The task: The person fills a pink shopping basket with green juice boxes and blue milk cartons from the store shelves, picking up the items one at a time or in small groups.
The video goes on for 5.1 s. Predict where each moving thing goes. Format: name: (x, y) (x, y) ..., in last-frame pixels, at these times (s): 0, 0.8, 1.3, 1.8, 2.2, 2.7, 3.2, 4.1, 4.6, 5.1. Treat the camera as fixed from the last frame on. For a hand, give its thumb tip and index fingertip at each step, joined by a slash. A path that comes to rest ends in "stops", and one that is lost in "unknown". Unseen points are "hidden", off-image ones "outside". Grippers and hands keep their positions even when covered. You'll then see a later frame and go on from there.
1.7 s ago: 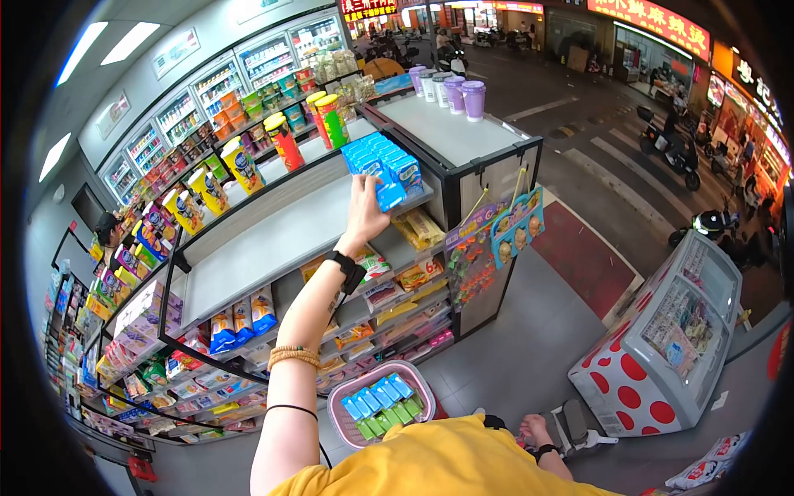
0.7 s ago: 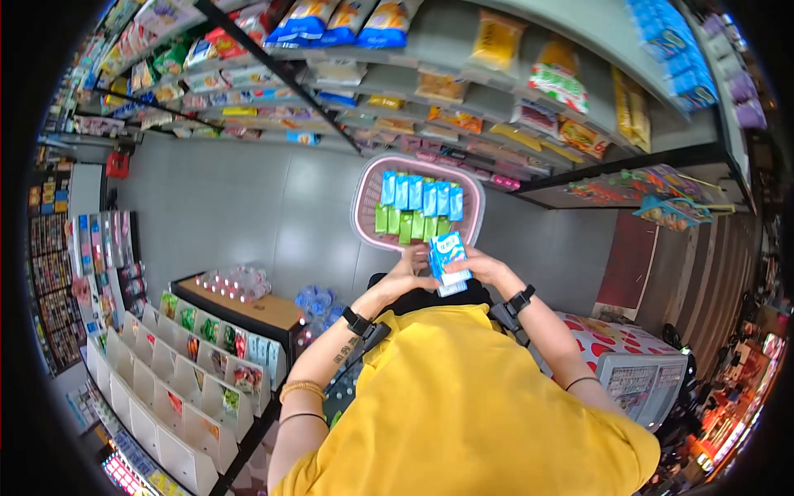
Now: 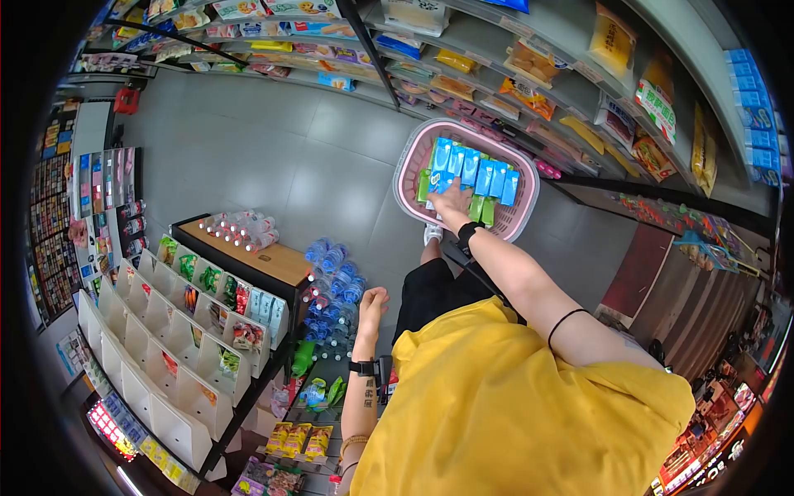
pair of blue milk cartons: (760, 113) (760, 113) (760, 113) (760, 113) (760, 113) (760, 113) (760, 113) (785, 274) (736, 313) (692, 324)
left hand: (382, 290)/(384, 290) (392, 245)/(392, 244) (539, 228)/(535, 215) (716, 281)/(725, 270) unknown
right hand: (430, 198)/(454, 182) (497, 228)/(497, 230) (542, 320)/(538, 324) (569, 310)/(567, 309) (618, 306)/(616, 303) (624, 299)/(622, 295) (625, 290)/(623, 288) (732, 337)/(755, 306) (720, 334)/(748, 291) (691, 342)/(697, 322)

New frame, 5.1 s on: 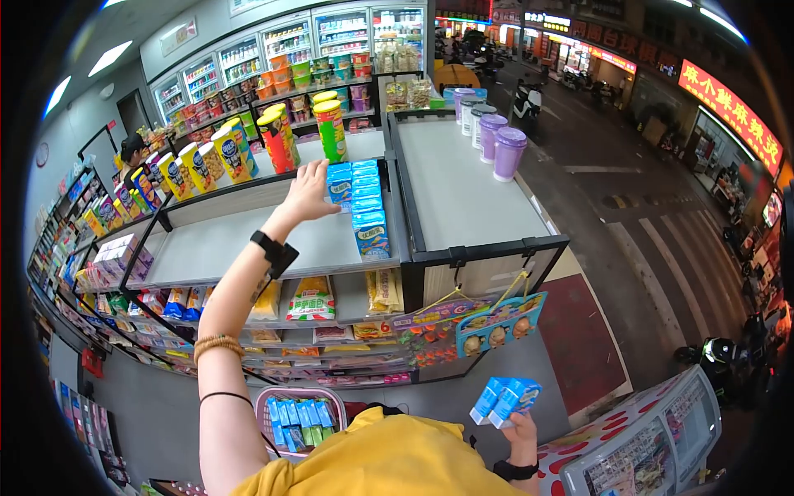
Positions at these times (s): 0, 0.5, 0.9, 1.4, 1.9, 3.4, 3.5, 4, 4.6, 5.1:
pair of blue milk cartons: (505, 401) (518, 411) (514, 413) (519, 418) (503, 413) (313, 434) stops
pair of blue milk cartons: (339, 185) (343, 182) (342, 183) (332, 191) (260, 318) (241, 479) (241, 477) (251, 462) (301, 444) (323, 435)
left hand: (336, 208)/(325, 159) (339, 210)/(338, 163) (339, 204)/(338, 164) (335, 210)/(323, 177) (267, 341)/(249, 311) (241, 482)/(232, 474) (241, 482)/(232, 474) (249, 468)/(240, 455) (283, 445)/(279, 437) (265, 463)/(266, 462)
right hand: (512, 415)/(510, 393) (524, 426)/(526, 406) (519, 428)/(523, 406) (525, 434)/(528, 412) (527, 417)/(514, 401) (295, 437)/(314, 427) (295, 437)/(315, 428) (287, 441)/(307, 423) (293, 448)/(308, 432) (310, 440)/(334, 432)

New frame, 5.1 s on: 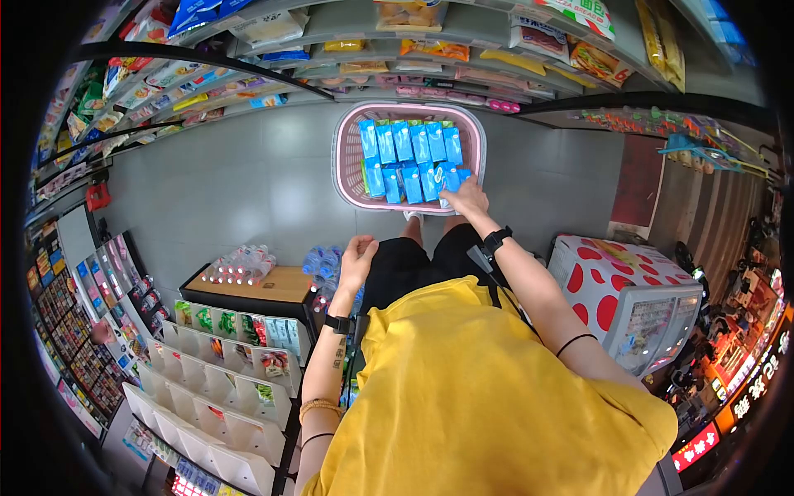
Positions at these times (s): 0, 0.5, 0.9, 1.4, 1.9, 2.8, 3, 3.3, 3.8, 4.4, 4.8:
pair of blue milk cartons: (454, 182) (451, 173) (447, 166) (446, 170) (452, 175) stops
left hand: (375, 243)/(371, 238) (363, 249)/(361, 246) (360, 254)/(357, 250) (354, 251)/(351, 249) (340, 259)/(337, 261) (338, 269)/(336, 274) (336, 266)/(336, 268) (343, 232)/(340, 233) (351, 225)/(348, 228) (349, 231)/(348, 233) (346, 232)/(343, 232)
right hand: (443, 195)/(473, 181) (435, 191)/(470, 172) (433, 183)/(468, 157) (442, 179)/(459, 160) outside outside (484, 260)/(490, 229) (505, 247)/(508, 244) (508, 276)/(505, 277) (531, 231)/(534, 228) unknown

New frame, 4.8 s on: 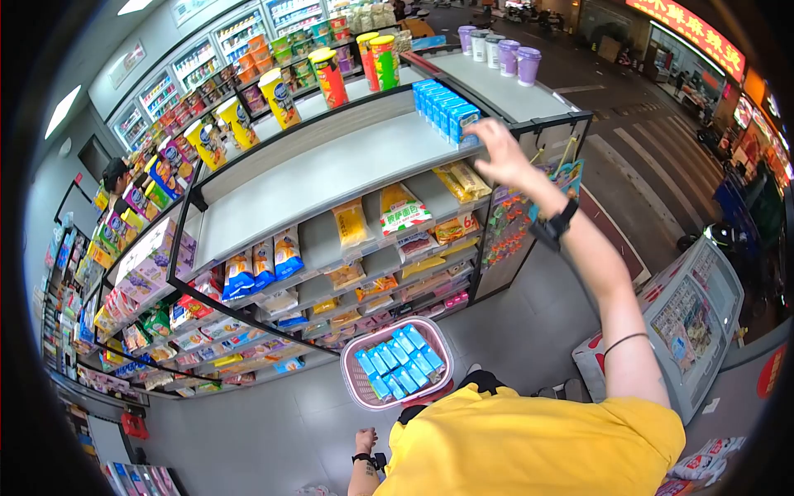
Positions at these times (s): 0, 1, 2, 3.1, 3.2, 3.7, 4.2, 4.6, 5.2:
bunch of blue milk cartons: (460, 120) (460, 123) (387, 350) (367, 361) stops
left hand: (373, 428)/(373, 429) (411, 453)/(412, 457) (387, 462)/(388, 464) (386, 471)/(387, 473) (382, 467)/(383, 469) (406, 471)/(406, 473) (370, 428)/(371, 429) (408, 456)/(410, 458) (396, 452)/(396, 453)
right hand: (483, 159)/(470, 130) (478, 125)/(454, 101) (389, 357)/(379, 333) (371, 367)/(373, 346) (369, 367)/(373, 345) (365, 301)/(356, 290) (463, 112)/(438, 77) (462, 123)/(437, 89) (458, 114)/(438, 94)

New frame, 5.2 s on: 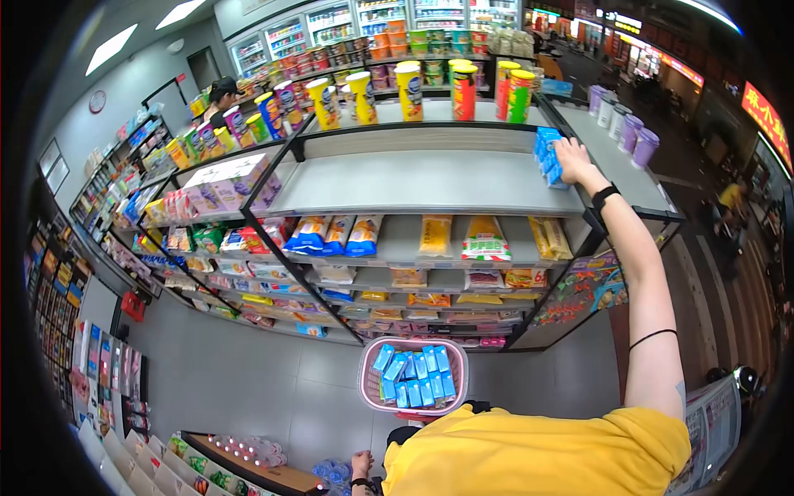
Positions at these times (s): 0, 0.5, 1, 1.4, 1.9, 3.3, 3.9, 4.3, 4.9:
pair of blue milk cartons: (555, 167) (549, 164) (447, 379) (442, 397) (428, 389) (416, 366) stops
left hand: (369, 451)/(369, 452) (353, 435)/(354, 436) (408, 400)/(401, 369) (438, 423)/(437, 383) (423, 404)/(420, 387) (355, 483)/(355, 488) (354, 459)/(355, 464) (351, 413)/(350, 417) (345, 429)/(344, 432)
right hand: (571, 174)/(560, 148) (558, 184)/(566, 155) (453, 396)/(453, 364) (443, 417)/(449, 383) (422, 402)/(429, 379) (405, 365)/(434, 360) (368, 330)/(372, 336) outside outside

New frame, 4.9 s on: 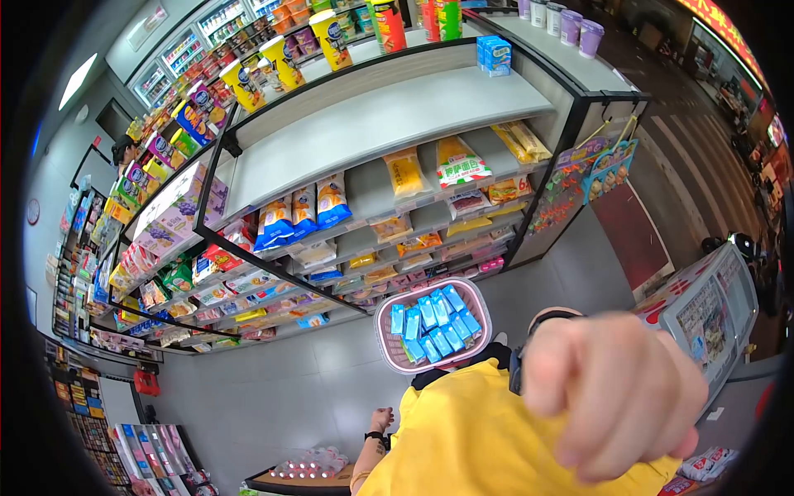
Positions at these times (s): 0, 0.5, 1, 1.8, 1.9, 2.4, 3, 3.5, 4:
pair of blue milk cartons: (494, 55) (494, 55) (494, 55) (494, 55) (494, 55) (489, 58) (491, 58) (490, 63) (453, 251)
left hand: (390, 407)/(391, 410) (393, 401)/(393, 404) (397, 406)/(396, 408) (396, 409)/(396, 411) (400, 411)/(401, 414) (430, 416)/(431, 419) (431, 416)/(429, 417) (426, 421)/(422, 421) (422, 344)/(391, 323)
right hand: (664, 467)/(632, 461) outside (435, 473)/outside (507, 73)/(520, 70) (520, 63)/(520, 55) (510, 63)/(487, 39) (499, 49)/(486, 40) (502, 65)/(491, 45) (488, 267)/(466, 222)

